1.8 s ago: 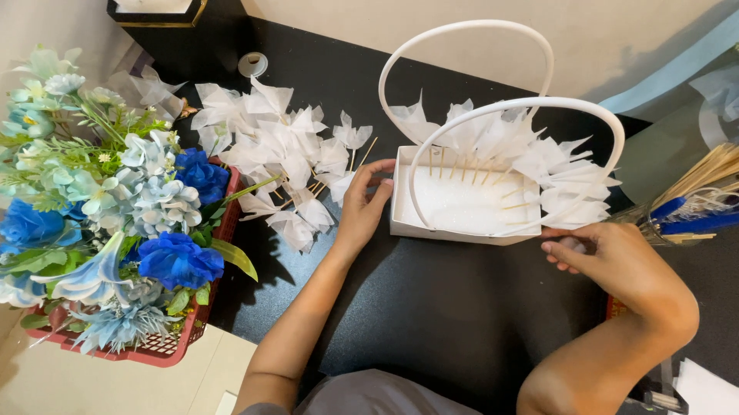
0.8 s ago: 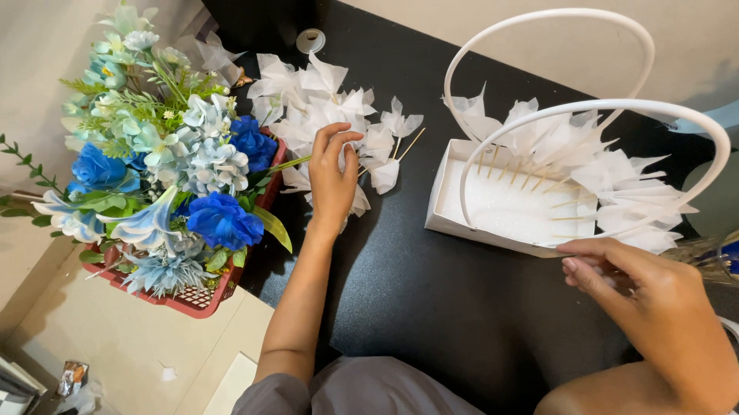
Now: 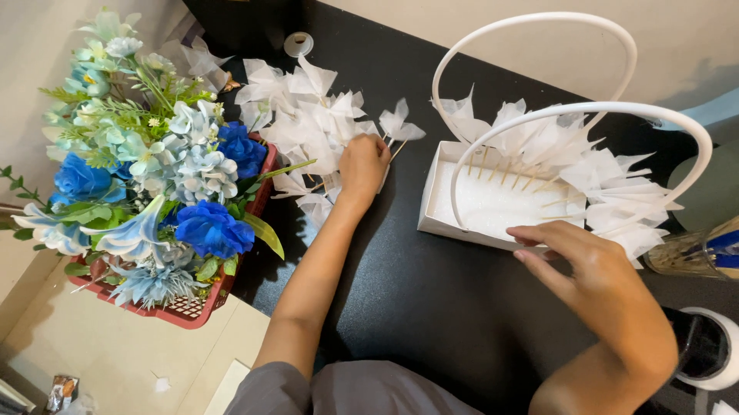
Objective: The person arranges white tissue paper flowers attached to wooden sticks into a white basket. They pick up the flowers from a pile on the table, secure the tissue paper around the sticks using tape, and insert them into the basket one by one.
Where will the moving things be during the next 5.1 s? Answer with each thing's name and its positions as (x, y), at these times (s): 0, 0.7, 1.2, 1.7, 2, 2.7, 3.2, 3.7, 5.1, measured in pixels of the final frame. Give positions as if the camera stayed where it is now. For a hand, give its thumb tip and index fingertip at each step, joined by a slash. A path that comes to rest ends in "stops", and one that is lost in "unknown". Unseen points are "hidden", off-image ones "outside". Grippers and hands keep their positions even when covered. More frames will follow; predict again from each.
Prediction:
white basket with loop handles: (503, 198) (504, 200) (504, 199) (504, 199) (505, 199) (511, 207) stops
white tissue flower on a stick: (398, 126) (402, 107) (425, 112) (431, 136) (432, 144) (437, 154) (432, 151) (434, 145) (454, 139)
left hand: (382, 149)/(383, 155) (411, 145)/(416, 133) (441, 146)/(441, 136) (464, 158)/(457, 150) (461, 156)/(460, 152) (460, 175)/(457, 168) (459, 176)/(451, 159) (447, 158)/(441, 142) (470, 156)/(466, 135)
right hand: (523, 256)/(514, 236) (512, 245)/(506, 244) (509, 238)/(506, 237) (508, 236)/(501, 230) (506, 234)/(501, 227) (473, 197)/(470, 195) (450, 182)/(452, 181) (469, 190)/(470, 186) (462, 188)/(463, 188)

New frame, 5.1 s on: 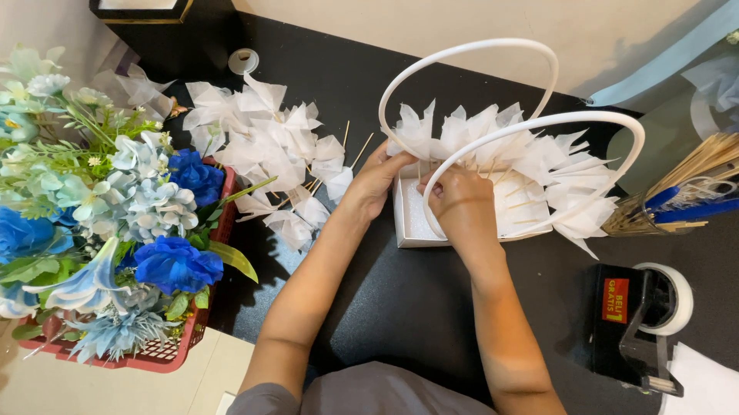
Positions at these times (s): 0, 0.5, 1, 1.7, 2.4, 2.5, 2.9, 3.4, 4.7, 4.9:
white tissue flower on a stick: (337, 183) (337, 183) (337, 183) (337, 183) (337, 183) (337, 183) (337, 183) (337, 180) (348, 135) (327, 122)
left hand: (426, 154)/(420, 134) (420, 162)/(417, 134) (422, 164)/(417, 138) (376, 131)/(380, 130) (324, 124)/(327, 117) (313, 126)/(316, 118) (324, 149)/(330, 137) (349, 162)/(361, 163) (348, 166)/(352, 159) (354, 167)/(359, 151)
right hand: (424, 186)/(424, 185) (419, 182)/(425, 185) (433, 188)/(436, 185) (436, 178)/(430, 164) (447, 183)/(443, 131) (456, 177)/(445, 143) (462, 173)/(462, 173) (469, 173)/(464, 170) (458, 179)/(452, 170) (450, 179)/(444, 172)

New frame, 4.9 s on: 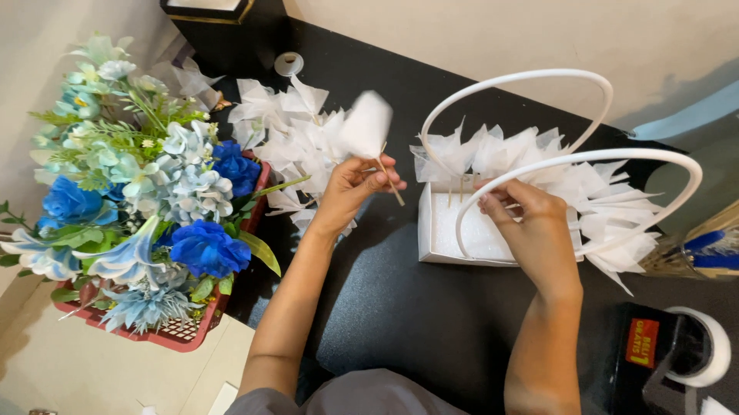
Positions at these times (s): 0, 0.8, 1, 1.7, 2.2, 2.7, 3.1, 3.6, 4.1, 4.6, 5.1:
white tissue flower on a stick: (366, 129) (404, 165) (415, 164) (396, 158) (395, 165) (406, 164) (407, 171) (405, 170) (406, 164) (411, 166) (407, 172)
left hand: (386, 175)/(392, 160) (438, 185)/(429, 184) (440, 187)/(430, 182) (431, 173)/(433, 171) (433, 173)/(421, 161) (445, 171)/(432, 168) (441, 177)/(429, 177) (441, 179)/(428, 162) (437, 170)/(422, 146) (446, 175)/(426, 157) (438, 172)/(427, 154)
right hand: (481, 197)/(476, 189) (437, 200)/(431, 194) (431, 200)/(429, 197) (453, 191)/(448, 185) (461, 189)/(461, 182) (448, 197)/(440, 190) (439, 196)/(440, 189) (441, 198)/(440, 200) (446, 197)/(446, 196) (452, 194)/(446, 196) (451, 205)/(442, 204)

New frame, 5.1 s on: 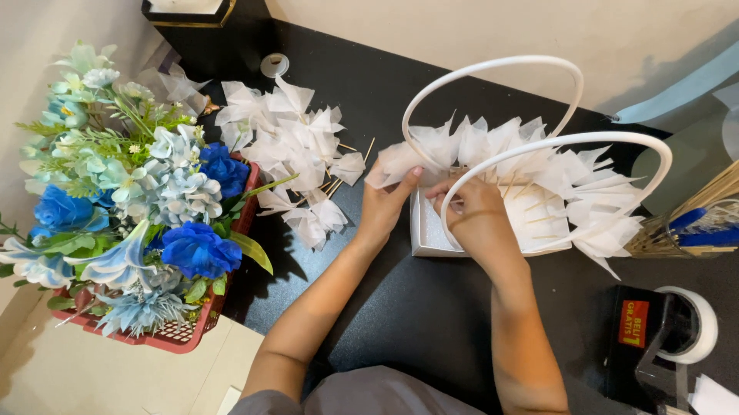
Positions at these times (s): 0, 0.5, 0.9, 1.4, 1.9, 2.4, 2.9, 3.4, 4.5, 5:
white tissue flower on a stick: (291, 99) (291, 99) (291, 99) (291, 99) (291, 99) (289, 100) (292, 82) (296, 85) (390, 154) (388, 162)
left hand: (422, 164)/(411, 147) (393, 164)/(388, 149) (306, 138)/(303, 120) (248, 144)/(241, 132) (271, 116)/(279, 106) (306, 119)/(308, 117) (301, 113)/(305, 105) (320, 125)/(310, 114) (416, 188)/(407, 176) (407, 190)/(368, 168)
right hand: (437, 196)/(428, 196) (482, 185)/(470, 173) (481, 187)/(478, 176) (455, 207)/(456, 204) (453, 204)/(445, 205) (452, 203)/(443, 201) (450, 201)/(446, 192) (450, 201)/(446, 192) (430, 203)/(426, 193) (424, 203)/(421, 200)

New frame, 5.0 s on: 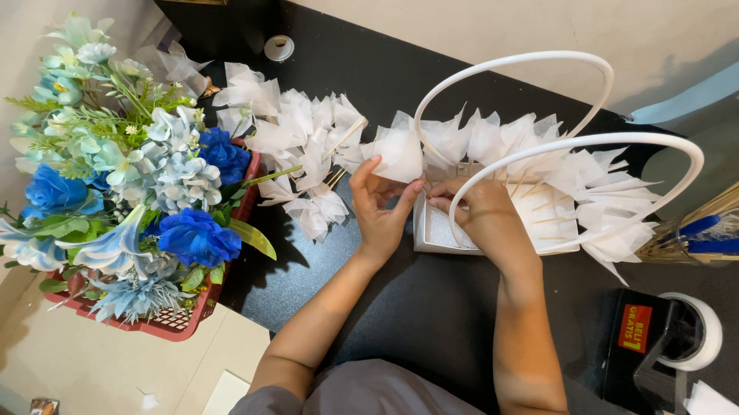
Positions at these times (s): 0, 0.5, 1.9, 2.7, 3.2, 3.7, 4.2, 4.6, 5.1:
white basket with loop handles: (497, 211) (497, 211) (497, 211) (497, 211) (497, 211) (498, 212) (499, 208) (489, 203) (480, 202)
white tissue flower on a stick: (395, 154) (393, 156) (398, 163) (407, 166) (404, 166) (401, 175) (446, 97) stops
left hand: (414, 184)/(375, 160) (414, 183)/(360, 147) (416, 182)/(381, 145) (423, 190)/(397, 157) (425, 188)/(402, 172) (431, 219)/(382, 185) (434, 230)/(434, 223) (416, 190)/(417, 191) (416, 158)/(423, 163)
right hand: (431, 199)/(428, 195) (430, 197)/(427, 196) (428, 199)/(431, 196) (430, 201)/(433, 194) (444, 188)/(447, 182) (445, 192)/(424, 171) (597, 213)/(583, 209) (695, 199)/(679, 192) (611, 199)/(609, 183)

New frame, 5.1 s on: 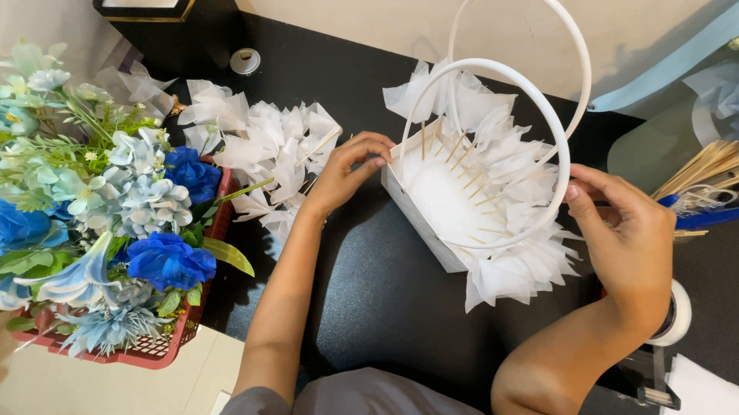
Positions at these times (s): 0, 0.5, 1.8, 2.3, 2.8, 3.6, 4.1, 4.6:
white tissue flower on a stick: (406, 99) (406, 99) (409, 113) (405, 114) stops
small white tissue flower on a stick: (323, 127) (323, 127) (323, 127) (323, 127) (323, 127) (320, 121) (353, 105) (348, 102)
left hand: (383, 160)/(391, 165) (404, 130)/(407, 129) (398, 178)/(408, 157) (393, 172)/(406, 155) (374, 160)/(387, 148) (318, 148)/(322, 138) (339, 137)/(334, 113) (351, 148)/(347, 109)
right hand: (569, 186)/(566, 170) (587, 182)/(579, 177) (431, 152)/(434, 160) (433, 160)/(431, 162) (522, 239)/(506, 215) (560, 233)/(550, 221) (525, 215)/(516, 195) (548, 270)/(564, 228)

